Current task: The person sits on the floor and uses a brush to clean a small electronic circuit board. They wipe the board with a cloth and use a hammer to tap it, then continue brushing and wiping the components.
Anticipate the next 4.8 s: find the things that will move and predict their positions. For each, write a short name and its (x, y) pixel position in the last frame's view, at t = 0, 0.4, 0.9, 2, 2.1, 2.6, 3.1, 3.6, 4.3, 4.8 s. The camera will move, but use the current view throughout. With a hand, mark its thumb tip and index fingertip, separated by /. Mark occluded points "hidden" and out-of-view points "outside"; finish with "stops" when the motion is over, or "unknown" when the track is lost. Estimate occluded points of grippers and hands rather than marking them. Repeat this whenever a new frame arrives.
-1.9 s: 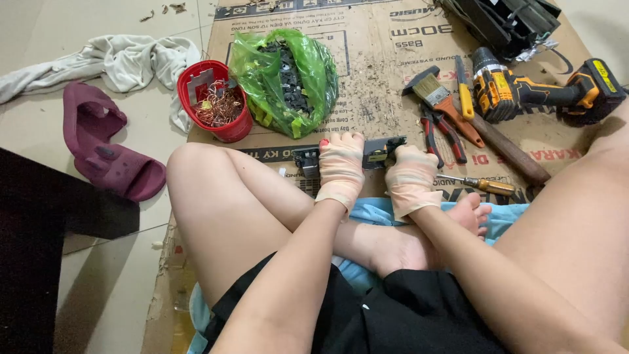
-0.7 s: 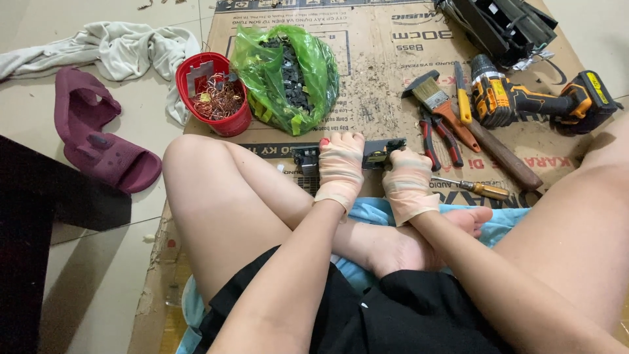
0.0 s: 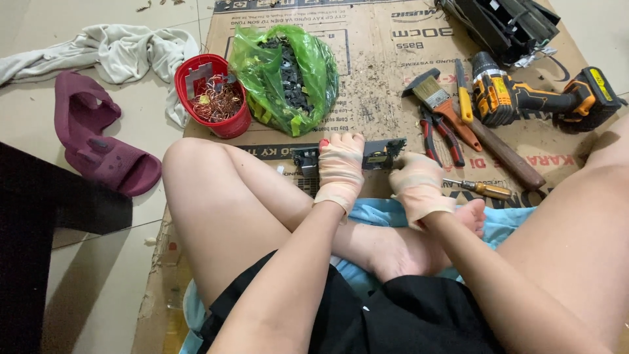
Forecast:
green circuit board with metal heatsinks: (350, 154) (342, 154) (329, 151) (352, 146) (354, 143) (351, 144) (350, 144) (353, 149) (351, 156) (349, 158)
flat screwdriver with amber handle: (477, 187) (477, 187) hidden (469, 175) (476, 166) (427, 173) (414, 173) (414, 172) (408, 181) (407, 176)
left hand: (356, 171)/(356, 139) (347, 161)/(354, 140) (335, 149)/(345, 143) (372, 171)/(354, 138) (372, 167)/(355, 132) (368, 166)/(352, 132) (370, 165)/(355, 129) (367, 156)/(359, 132) (364, 162)/(360, 140) (361, 171)/(360, 141)
right hand: (396, 171)/(396, 170) (367, 128)/(376, 118) (233, 63)/(236, 62) (487, 194)/(480, 186) (482, 185)/(483, 177) (429, 172)/(423, 176) (420, 186)/(419, 198) (421, 189)/(413, 202) (393, 225)/(432, 226) (409, 200)/(422, 204)

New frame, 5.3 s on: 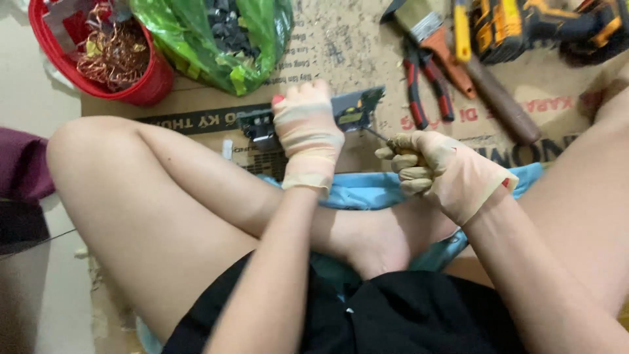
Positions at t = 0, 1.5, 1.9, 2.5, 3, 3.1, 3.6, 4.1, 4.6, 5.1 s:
green circuit board with metal heatsinks: (313, 115) (309, 115) (309, 113) (312, 106) (310, 114) (313, 107) (315, 103) (314, 97) (318, 101) (317, 93)
flat screwdriver with amber handle: (395, 148) (390, 149) (391, 146) (396, 150) (390, 151) (398, 145) (362, 166) (387, 181) (347, 203) (495, 131)
left hand: (320, 123)/(319, 92) (319, 92)/(321, 85) (315, 96)/(316, 90) (329, 120)/(322, 84) (319, 121)/(313, 92) (319, 119)/(317, 90) (327, 118)/(322, 83) (334, 115)/(320, 81) (334, 115)/(326, 83) (337, 113)/(325, 79)
right hand: (387, 142)/(412, 148) (385, 144)/(399, 151) (387, 139)/(383, 152) (389, 144)/(395, 151) (388, 137)/(390, 149) (388, 135)/(391, 148) (377, 150)/(382, 156) (394, 162)/(413, 176) (357, 173)/(345, 191) (500, 117)/(482, 125)

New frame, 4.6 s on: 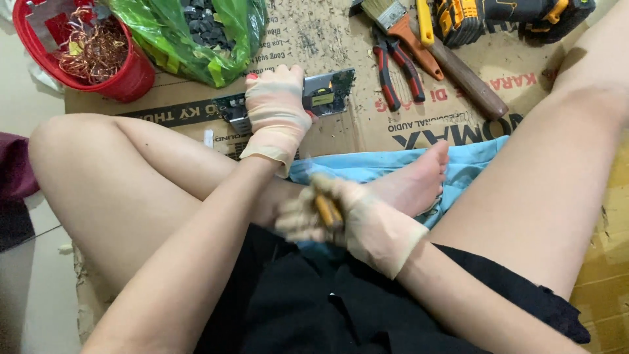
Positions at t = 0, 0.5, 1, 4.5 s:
green circuit board with metal heatsinks: (287, 99) (288, 93) (308, 88) (316, 95)
flat screwdriver with amber handle: (321, 197) (455, 113) (505, 94) (489, 139)
light blue cartoon-print cloth: (359, 169) (359, 169) (359, 169) (360, 210)
left hand: (305, 112)/(292, 82) (308, 111)/(292, 78) (314, 114)/(298, 79) (281, 135)/(264, 171)
right hand: (329, 166)/(318, 185) (454, 98)/(439, 108) (470, 120)/(454, 132) (362, 132)/(344, 115)

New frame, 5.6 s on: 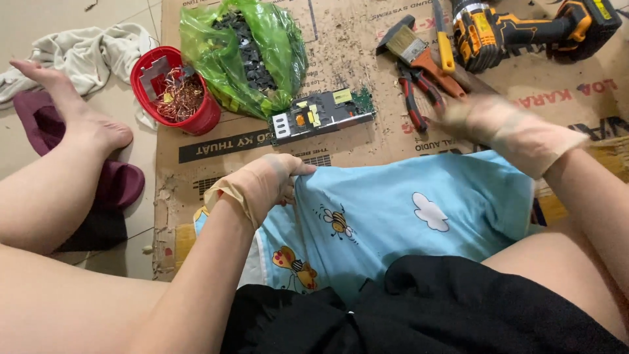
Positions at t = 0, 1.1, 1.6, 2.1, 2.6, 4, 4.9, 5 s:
light blue cartoon-print cloth: (378, 218) (378, 220) (385, 221) (375, 226) (364, 221) (364, 221) (370, 218) (372, 223)
left hand: (304, 164)/(289, 188) (314, 188)/(309, 173) (308, 182)/(305, 174) (362, 189)/(349, 162) (189, 158)/(182, 161) (218, 138)/(217, 135) (227, 142)/(218, 144) (238, 156)/(233, 169)
right hand: (526, 125)/(459, 123) (328, 143)/(320, 146) (325, 161)/(330, 169) (364, 203)/(364, 187) (441, 102)/(433, 93) (276, 173)/(273, 170) (257, 174)/(248, 160) (284, 183)/(281, 197)

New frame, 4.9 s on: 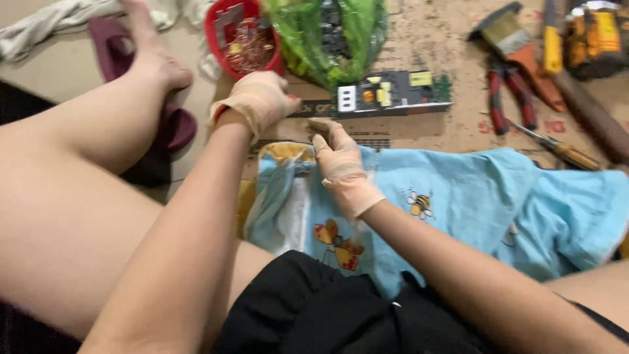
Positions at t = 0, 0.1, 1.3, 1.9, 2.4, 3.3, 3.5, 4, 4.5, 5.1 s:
light blue cartoon-print cloth: (428, 211) (428, 217) (428, 217) (430, 220) (429, 221) (429, 257) (431, 260) (402, 241) (399, 243) (436, 239)
left hand: (296, 103)/(284, 103) (307, 119)/(297, 131) (358, 157)/(354, 179) (399, 162)/(398, 143) (399, 171)/(401, 161) (337, 248)/(352, 250) (330, 259)/(343, 257) (258, 225)/(263, 209) (268, 229)/(265, 199) (291, 119)/(286, 115)
right hand: (318, 142)/(312, 126) (347, 157)/(340, 170) (564, 139)/(562, 127) (563, 175)/(554, 156) (514, 189)/(508, 164) (526, 251)/(537, 241) (531, 251)/(554, 251) (518, 146)/(540, 103) (348, 156)/(344, 145) (307, 184)/(305, 184)

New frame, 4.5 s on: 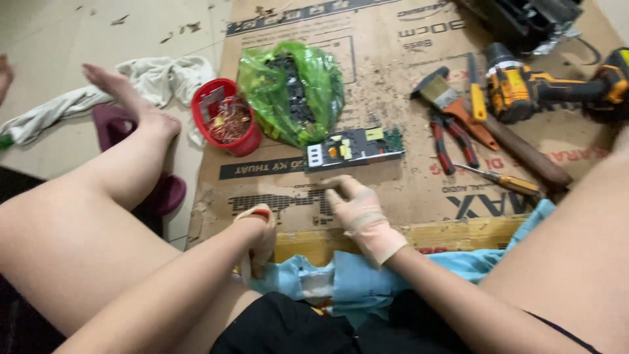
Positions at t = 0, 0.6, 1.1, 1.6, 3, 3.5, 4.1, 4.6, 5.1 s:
light blue cartoon-print cloth: (378, 280) (392, 265) stops
left hand: (257, 275)/(255, 244) (272, 170)/(269, 166) (276, 170)/(279, 169) (277, 175)/(276, 169) (286, 173)/(288, 147) (336, 247)/(333, 265) (312, 194)/(301, 209) (315, 167)/(318, 167) (333, 138)/(339, 131)
right hand: (327, 199)/(324, 189) (282, 230)/(281, 230) (311, 186)/(304, 175) (337, 153)/(316, 162) (366, 145)/(349, 160) (478, 259)/(465, 276) (460, 178)/(472, 166) (485, 170)/(488, 168) (496, 111)/(506, 113)

